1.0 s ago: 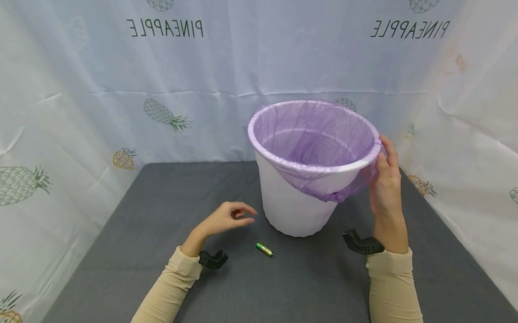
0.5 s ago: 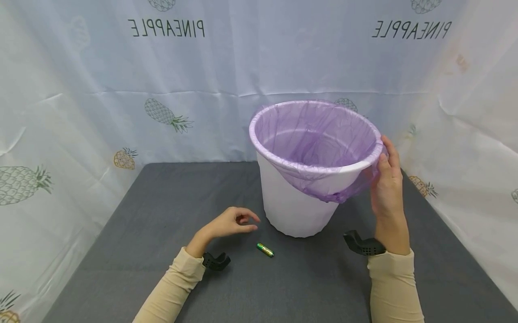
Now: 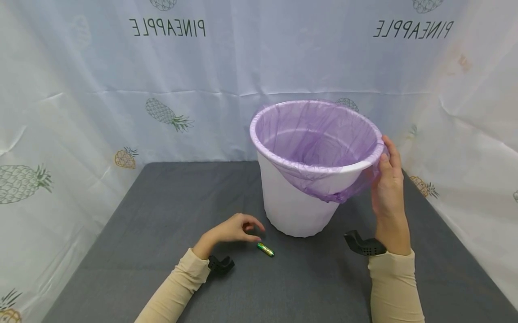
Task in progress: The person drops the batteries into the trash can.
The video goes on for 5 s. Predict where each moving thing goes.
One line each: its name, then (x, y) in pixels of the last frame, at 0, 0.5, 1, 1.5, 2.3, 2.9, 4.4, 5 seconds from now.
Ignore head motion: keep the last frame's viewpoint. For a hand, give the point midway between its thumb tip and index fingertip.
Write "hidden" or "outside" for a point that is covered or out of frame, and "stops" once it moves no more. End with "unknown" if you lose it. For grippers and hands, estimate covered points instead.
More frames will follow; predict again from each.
green and gold battery: (265, 249) (265, 249) (265, 249) (266, 248) (261, 232) (256, 221) (248, 198) (243, 185)
left hand: (262, 240) (261, 247) (259, 250) (259, 249) (254, 236) (249, 224) (240, 205) (235, 192)

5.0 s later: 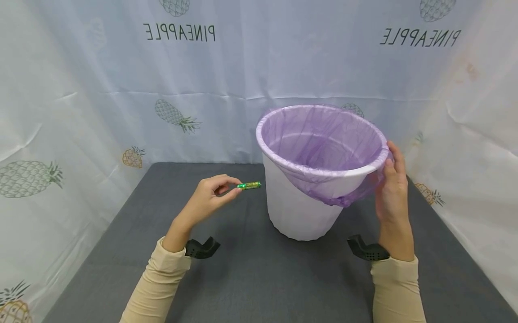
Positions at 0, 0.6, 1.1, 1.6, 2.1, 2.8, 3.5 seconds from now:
green and gold battery: (248, 186) (245, 170) (245, 157) (252, 148) (264, 138) (273, 134) hidden
left hand: (240, 193) (234, 179) (233, 165) (240, 154) (252, 143) (262, 139) (265, 138)

